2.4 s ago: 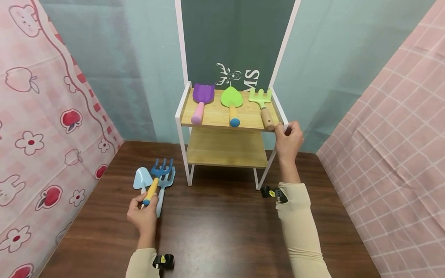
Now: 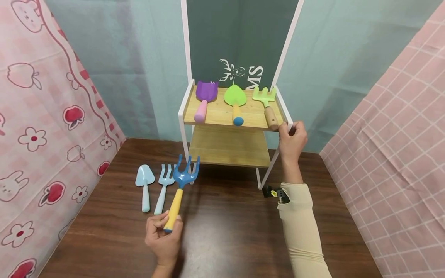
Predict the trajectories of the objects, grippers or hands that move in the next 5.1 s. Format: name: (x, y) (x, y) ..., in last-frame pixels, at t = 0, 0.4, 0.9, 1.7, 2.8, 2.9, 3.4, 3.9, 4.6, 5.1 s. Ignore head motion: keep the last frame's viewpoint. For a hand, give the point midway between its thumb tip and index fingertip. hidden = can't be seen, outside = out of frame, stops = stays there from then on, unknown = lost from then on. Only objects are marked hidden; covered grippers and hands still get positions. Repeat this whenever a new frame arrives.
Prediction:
dark blue toy fork with yellow handle: (180, 192) (185, 189) (191, 188) (196, 176) (196, 160) (196, 158) (196, 153) (197, 150) stops
left hand: (176, 221) (181, 220) (186, 218) (193, 203) (194, 181) (194, 179) (195, 170) (196, 166) stops

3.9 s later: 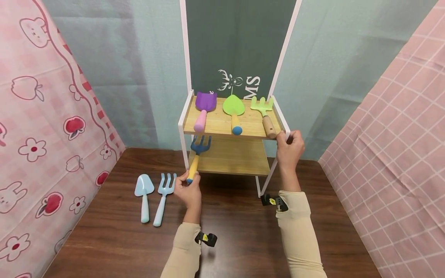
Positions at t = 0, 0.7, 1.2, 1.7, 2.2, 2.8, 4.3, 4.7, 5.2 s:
left hand: (196, 174) (198, 172) (197, 171) (198, 172) (199, 171) (199, 171) (184, 210) (176, 217) (171, 222)

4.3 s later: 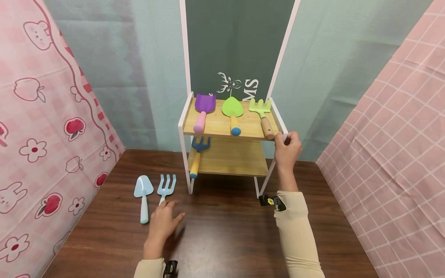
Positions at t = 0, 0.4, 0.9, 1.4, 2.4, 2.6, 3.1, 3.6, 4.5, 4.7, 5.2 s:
left hand: (184, 210) (175, 217) (170, 222) (164, 221) (160, 218) (161, 218) (160, 218) (158, 216) (156, 212) (157, 214) (152, 214)

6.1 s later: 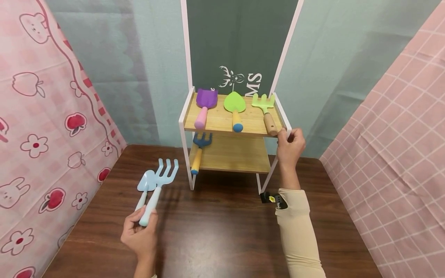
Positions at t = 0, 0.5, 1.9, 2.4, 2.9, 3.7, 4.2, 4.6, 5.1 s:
light blue toy fork: (157, 192) (162, 190) (194, 187) (207, 183) (211, 177) (213, 172) (215, 168) (220, 163) (223, 158)
left hand: (151, 212) (156, 216) (186, 214) (202, 206) (208, 199) (213, 192) (217, 187) (221, 181) (227, 171)

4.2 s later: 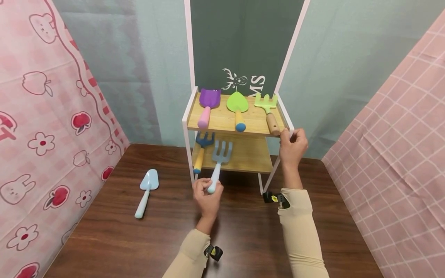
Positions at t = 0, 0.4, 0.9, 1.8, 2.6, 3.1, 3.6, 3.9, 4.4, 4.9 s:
light blue toy fork: (218, 168) (222, 163) (226, 157) (227, 153) (231, 153) stops
left hand: (219, 186) (223, 180) (229, 171) (232, 165) (237, 169) (236, 169) (234, 175) (233, 179) (227, 190) (224, 196)

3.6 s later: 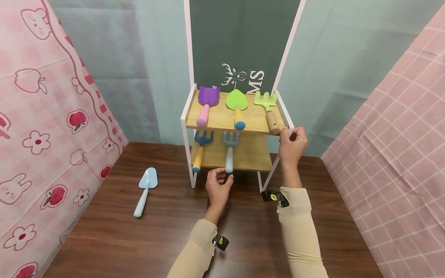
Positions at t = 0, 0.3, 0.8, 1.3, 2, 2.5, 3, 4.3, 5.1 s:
left hand: (233, 173) (232, 178) (226, 188) (224, 194) (207, 198) (194, 201) (178, 199) (150, 204) (145, 208)

